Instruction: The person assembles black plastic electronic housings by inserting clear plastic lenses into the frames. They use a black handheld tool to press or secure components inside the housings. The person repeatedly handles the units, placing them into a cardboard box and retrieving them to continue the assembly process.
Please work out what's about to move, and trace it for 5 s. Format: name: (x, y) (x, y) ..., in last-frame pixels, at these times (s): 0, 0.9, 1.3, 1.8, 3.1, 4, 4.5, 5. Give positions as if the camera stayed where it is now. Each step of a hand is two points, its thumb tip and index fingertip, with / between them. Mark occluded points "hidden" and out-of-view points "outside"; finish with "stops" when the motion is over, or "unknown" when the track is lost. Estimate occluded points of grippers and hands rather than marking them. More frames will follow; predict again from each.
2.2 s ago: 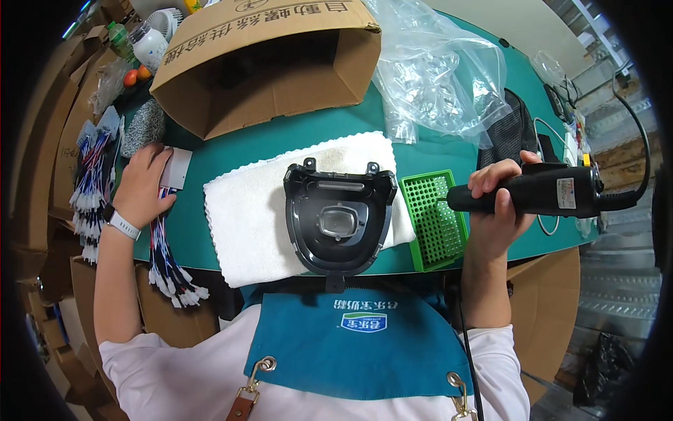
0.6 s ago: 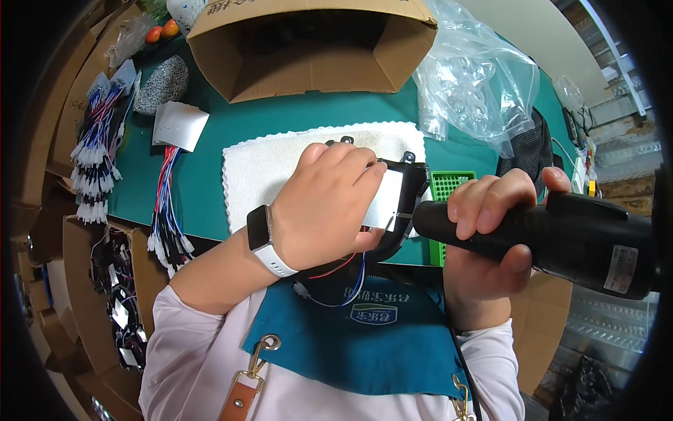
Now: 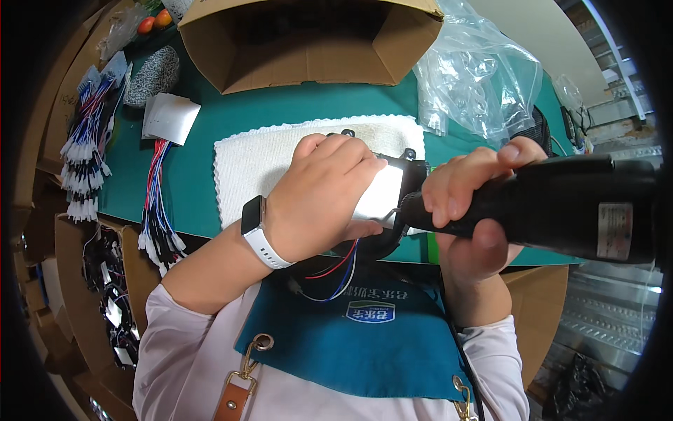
black electric screwdriver: (542, 208) (576, 225) (554, 208) (549, 194) (460, 204) (592, 156) hidden hidden
black plastic lamp housing: (373, 210) (373, 210) (373, 210) (373, 210) (373, 210) (373, 210) (363, 236) (87, 320)
silver plate with colored wires: (370, 195) (369, 195) (369, 194) (368, 194) (385, 187) (385, 187) hidden hidden
left hand: (362, 225)/(386, 165) (371, 226)/(379, 165) (366, 231)/(375, 165) (365, 229)/(371, 164) (361, 235)/(384, 216) (360, 255)/(384, 233) (344, 268)/(343, 221) (81, 320)/(77, 317)
right hand: (483, 240)/(498, 130) (596, 260)/(606, 183) (553, 206)/(557, 164) (540, 189)/(550, 153) (508, 274)/(524, 122) (613, 141)/(585, 91) (539, 195)/(556, 181) (531, 182)/(545, 174)

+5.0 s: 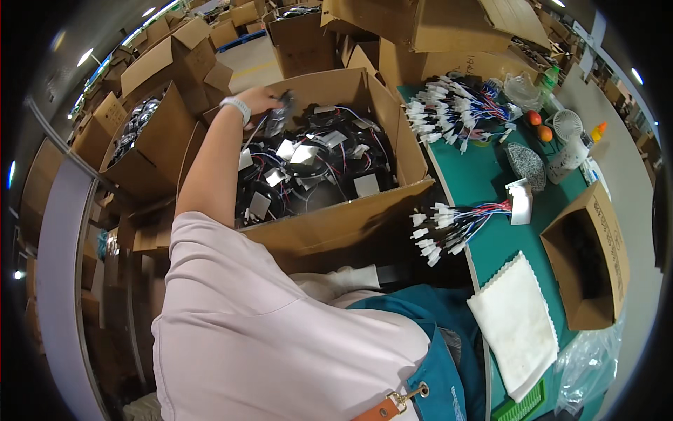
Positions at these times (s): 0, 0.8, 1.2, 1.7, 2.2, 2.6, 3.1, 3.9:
black plastic lamp housing: hidden hidden hidden outside outside hidden (522, 337) (513, 311)
black plastic lamp housing: hidden hidden hidden outside outside hidden (542, 356) (562, 372)
left hand: (280, 106)/(275, 100) (448, 257)/(441, 241) (428, 255)/(424, 251) (423, 247)/(422, 243) (410, 255)/(411, 251) (493, 406)/(502, 389) (534, 337)/(538, 330) (510, 294)/(523, 290)

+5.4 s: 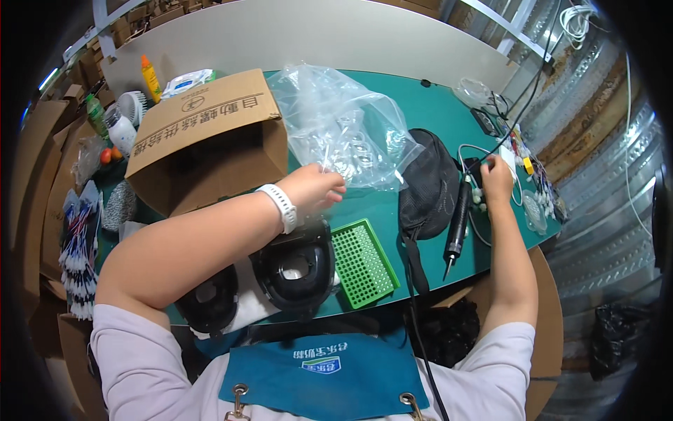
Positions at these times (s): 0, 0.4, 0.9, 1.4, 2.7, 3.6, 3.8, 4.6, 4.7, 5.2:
clear plastic lens: hidden hidden hidden hidden hidden hidden hidden (226, 267) (218, 277) (210, 284)
clear plastic bag of lenses: (342, 128) (340, 126) (340, 127) (338, 129) (339, 127) (345, 121) (339, 119) (354, 116) (357, 110) (359, 141)
left hand: (343, 177)/(330, 173) (343, 135)/(362, 135) (362, 162)/(362, 151) (365, 167)/(356, 153) (367, 168)/(354, 138) (363, 168)/(357, 156) (365, 161)/(363, 145) (225, 294)/(203, 271) (218, 305)/(196, 283) (213, 305)/(194, 289)
right hand: (479, 166)/(484, 162) (469, 185)/(484, 183) (473, 175)/(481, 178) (470, 181)/(482, 177) (470, 186)/(484, 181) (381, 146)/(376, 138) (378, 140)/(374, 134) (367, 143)/(370, 132) (368, 142)/(371, 131) (374, 142)/(377, 127)

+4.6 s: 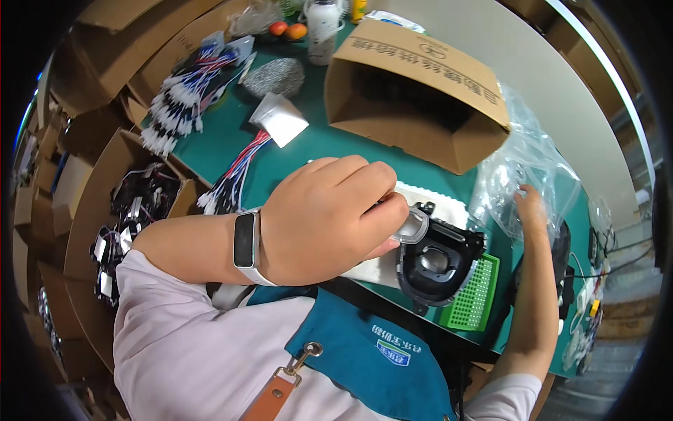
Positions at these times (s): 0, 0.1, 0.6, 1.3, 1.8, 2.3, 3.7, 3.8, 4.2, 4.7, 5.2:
black plastic lamp housing: (286, 169) (286, 169) (286, 169) (286, 169) (332, 232) (324, 230) (316, 238) (324, 242) (320, 240) (302, 244) (297, 244)
black plastic lamp housing: (436, 260) (436, 260) (436, 260) (436, 260) (438, 258) (437, 261) (431, 285) (434, 284) (426, 283) (422, 298) (422, 301)
clear plastic lens: (411, 224) (394, 226) (353, 219) (340, 226) (331, 232) (323, 232) (313, 244) (320, 249) (317, 246) (296, 252) (289, 251)
clear plastic lens: hidden hidden hidden (454, 263) (440, 272) (435, 274) (431, 299) (435, 299) (424, 297) (420, 317) (422, 325)
clear plastic bag of lenses: (526, 168) (530, 166) (512, 195) stops
left hand: (381, 244)/(390, 212) (359, 247)/(367, 214) (331, 235)/(330, 209) (322, 240)/(324, 203) (327, 277)/(340, 229) (330, 278)/(338, 234) (320, 282)/(328, 249) (323, 282)/(334, 252) (319, 280)/(329, 251) (298, 287)/(312, 261) (298, 285)/(313, 261)
right hand: (516, 196)/(523, 188) (517, 196)/(524, 188) (528, 203)/(537, 192) (450, 272)/(466, 238) (431, 279)/(449, 246) (436, 282)/(444, 248) (422, 340)/(433, 319) (424, 339)/(433, 319) (415, 337)/(424, 317) (409, 342)/(418, 327) (406, 332)/(420, 321)

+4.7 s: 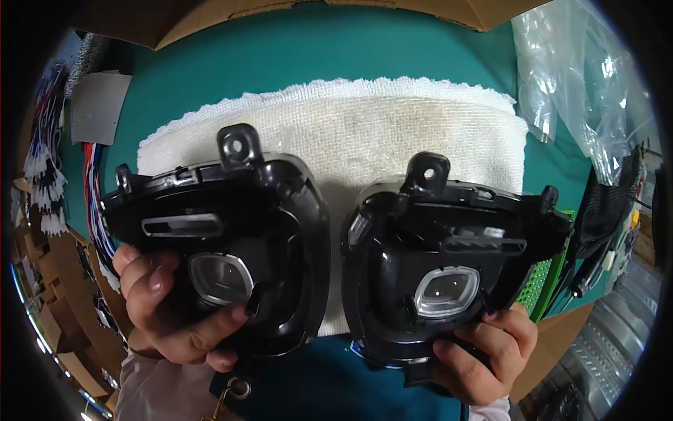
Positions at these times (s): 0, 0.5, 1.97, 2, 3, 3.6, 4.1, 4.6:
black plastic lamp housing: (223, 263) (215, 273) (292, 252) (289, 250) (207, 284) stops
black plastic lamp housing: (447, 277) (448, 286) (471, 268) (466, 267) (456, 405) stops
clear plastic lens: (222, 279) (209, 292) (305, 265) (301, 262) (223, 274) stops
clear plastic lens: (447, 292) (451, 312) (484, 266) (478, 266) (453, 281) stops
black plastic retaining ring: hidden hidden hidden hidden hidden outside (515, 32) outside
left hand: (233, 375)/(237, 315) (230, 377)/(232, 326) (241, 334)/(252, 330) (245, 337)/(253, 327) (241, 86)/outside outside outside outside
right hand: (431, 357)/(441, 350) (425, 358)/(444, 346) (452, 379)/(486, 336) (452, 393)/(494, 343) unknown

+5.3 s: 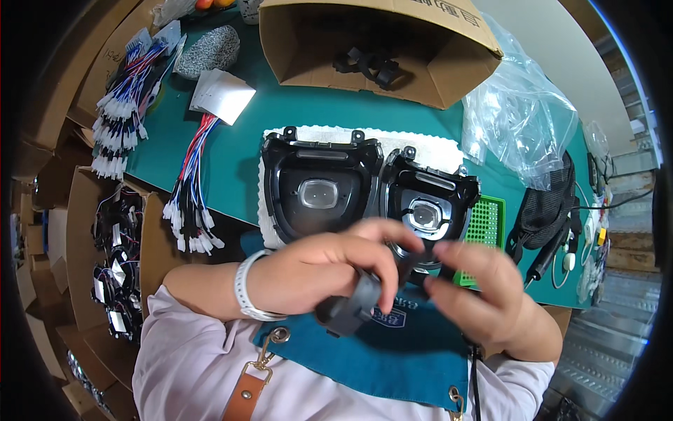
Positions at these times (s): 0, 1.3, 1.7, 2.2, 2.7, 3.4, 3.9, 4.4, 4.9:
black electric screwdriver: (547, 253) (547, 253) (547, 253) (547, 253) (547, 253) (547, 253) (547, 253) (549, 253) (588, 264)
black plastic lamp housing: (319, 192) (319, 192) (319, 192) (319, 192) (328, 192) (325, 146) (316, 145) stops
clear plastic lens: (318, 194) (318, 194) (318, 194) (318, 194) (318, 194) (322, 145) (316, 145) stops
black plastic retaining ring: (423, 263) (426, 216) stops
black plastic retaining ring: (350, 303) (316, 255) (318, 244) (334, 195) (331, 198) (323, 147) (315, 146) stops
silver plate with colored wires: hidden hidden hidden hidden hidden (225, 94) (234, 100) (200, 83) (86, 86)
left hand: (350, 286)/(377, 303) (303, 229)/(330, 232) (325, 242)/(343, 223) (300, 270)/(298, 235) (309, 261)/(300, 250) (251, 189)/(267, 153) (213, 122)/(239, 79) (192, 105)/(203, 51) unknown
right hand: (446, 288)/(445, 275) (434, 268)/(436, 213) (346, 288)/(339, 242) (359, 210)/(337, 167) (354, 210)/(322, 160) (583, 210)/(591, 196) (535, 235)/(547, 225) (543, 239)/(564, 235) (592, 264)/(592, 253)

